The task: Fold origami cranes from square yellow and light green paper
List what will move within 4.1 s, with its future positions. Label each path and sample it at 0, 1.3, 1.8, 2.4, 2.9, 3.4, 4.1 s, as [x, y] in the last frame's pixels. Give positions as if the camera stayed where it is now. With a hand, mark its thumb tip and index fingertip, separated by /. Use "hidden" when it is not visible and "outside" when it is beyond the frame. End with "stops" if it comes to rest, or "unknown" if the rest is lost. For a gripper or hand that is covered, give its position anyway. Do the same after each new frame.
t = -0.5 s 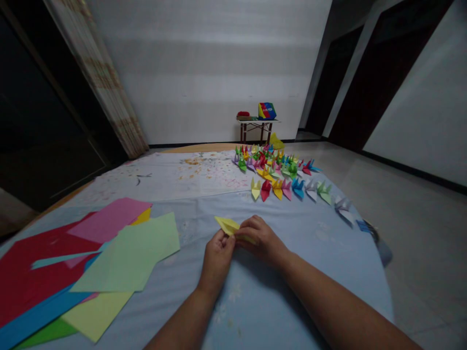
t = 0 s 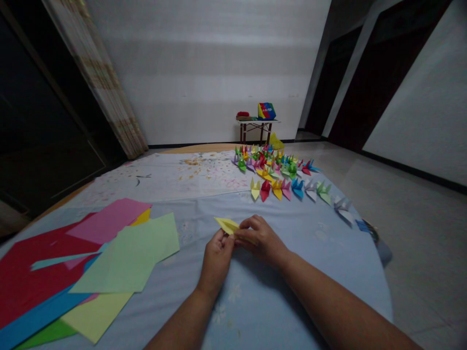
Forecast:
folded pale yellow origami paper: [230, 227] [233, 229] [237, 231] [239, 232] [235, 226] [232, 225] [236, 229]
left hand: [237, 234]/[238, 226] [240, 236]/[241, 224] [238, 233]/[233, 227] [237, 233]/[237, 235] [239, 234]/[238, 232] [239, 235]/[235, 230] [242, 238]/[237, 237]
right hand: [237, 243]/[234, 237] [240, 241]/[237, 238] [240, 237]/[237, 235] [243, 233]/[241, 233] [245, 231]/[240, 227] [243, 235]/[240, 231] [243, 235]/[241, 234]

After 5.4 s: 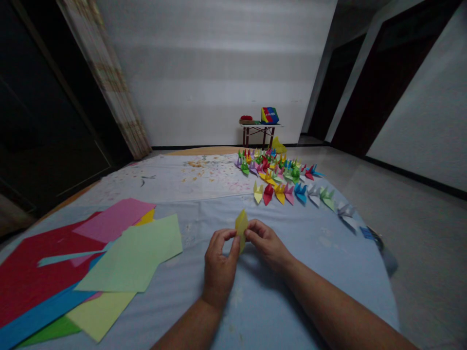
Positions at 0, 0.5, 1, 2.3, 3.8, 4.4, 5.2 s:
folded pale yellow origami paper: [242, 228] [241, 233] [241, 236] [245, 251] [245, 251] [245, 246] [246, 251]
left hand: [240, 239]/[239, 234] [237, 233]/[231, 224] [239, 235]/[239, 233] [242, 256]/[248, 250] [239, 264]/[250, 251] [243, 259]/[249, 251] [242, 258]/[251, 253]
right hand: [246, 232]/[245, 233] [245, 232]/[246, 233] [243, 233]/[246, 234] [247, 244]/[251, 235] [239, 234]/[247, 227] [240, 235]/[246, 224] [246, 251]/[249, 224]

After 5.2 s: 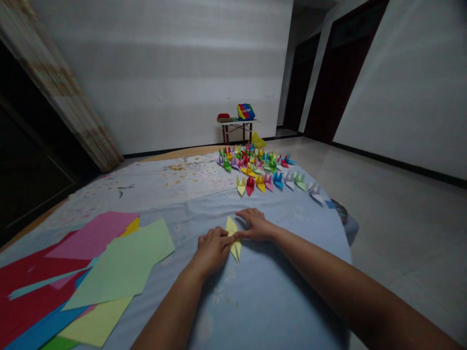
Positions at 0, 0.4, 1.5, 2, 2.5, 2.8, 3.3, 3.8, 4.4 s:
folded pale yellow origami paper: [234, 238] [233, 237] [233, 235] [234, 238] [234, 238] [234, 239] [233, 239] [232, 237] [231, 219]
left hand: [232, 244]/[239, 239] [225, 246]/[238, 237] [226, 244]/[238, 237] [226, 246]/[238, 237] [224, 248]/[239, 236] [226, 246]/[239, 237] [232, 243]/[236, 235] [229, 238]/[225, 219] [226, 226]/[226, 224]
right hand: [235, 238]/[235, 214] [237, 252]/[236, 216] [238, 266]/[233, 253] [243, 260]/[242, 259] [243, 255]/[235, 247] [250, 276]/[246, 273] [234, 228]/[237, 228] [232, 225]/[234, 226] [235, 223]/[235, 218]

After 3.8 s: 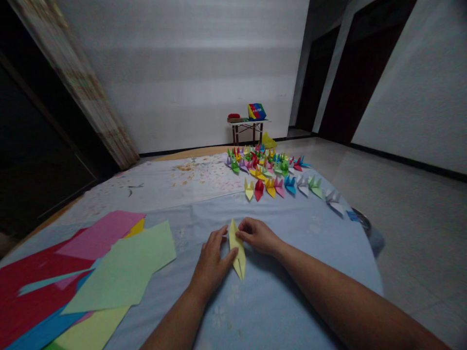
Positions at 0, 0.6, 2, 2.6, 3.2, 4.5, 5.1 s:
folded pale yellow origami paper: [237, 248] [236, 229] [241, 250] stops
left hand: [234, 248]/[230, 226] [231, 236]/[231, 234] [234, 258]/[244, 252] [235, 259]/[243, 249] [236, 259]/[243, 249] [236, 249]/[239, 253] [236, 245]/[236, 250]
right hand: [238, 234]/[240, 234] [241, 234]/[241, 228] [248, 255]/[240, 252] [248, 244]/[238, 244] [247, 245]/[238, 244] [243, 244]/[243, 245] [241, 239]/[245, 241]

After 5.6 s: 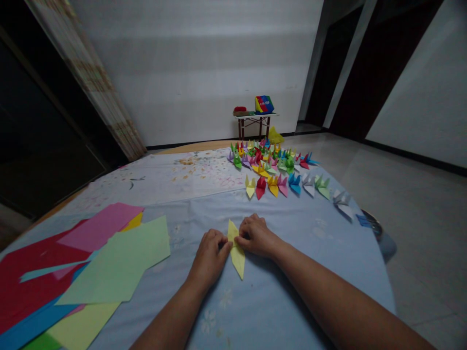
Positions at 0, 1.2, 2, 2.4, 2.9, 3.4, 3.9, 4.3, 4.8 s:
left hand: [230, 242]/[229, 248] [229, 242]/[229, 245] [228, 241]/[229, 245] [229, 242]/[231, 232] [229, 243]/[232, 232] [228, 244]/[229, 230] [238, 256]/[241, 240] stops
right hand: [237, 240]/[244, 244] [237, 240]/[242, 240] [239, 238]/[243, 240] [238, 239]/[242, 240] [237, 239]/[243, 233] [239, 239]/[233, 237] [238, 236]/[231, 233] [236, 230]/[232, 227] [241, 228]/[244, 234]

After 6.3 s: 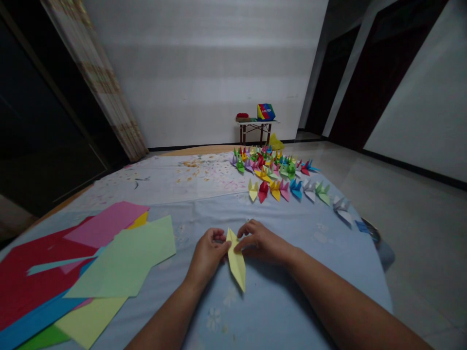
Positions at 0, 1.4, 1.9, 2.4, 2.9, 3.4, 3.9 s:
folded pale yellow origami paper: [236, 259] [235, 253] [232, 245] stops
left hand: [232, 241]/[225, 234] [231, 264]/[235, 263] [232, 253]/[234, 257] [233, 256]/[232, 258] [232, 252]/[230, 259] stops

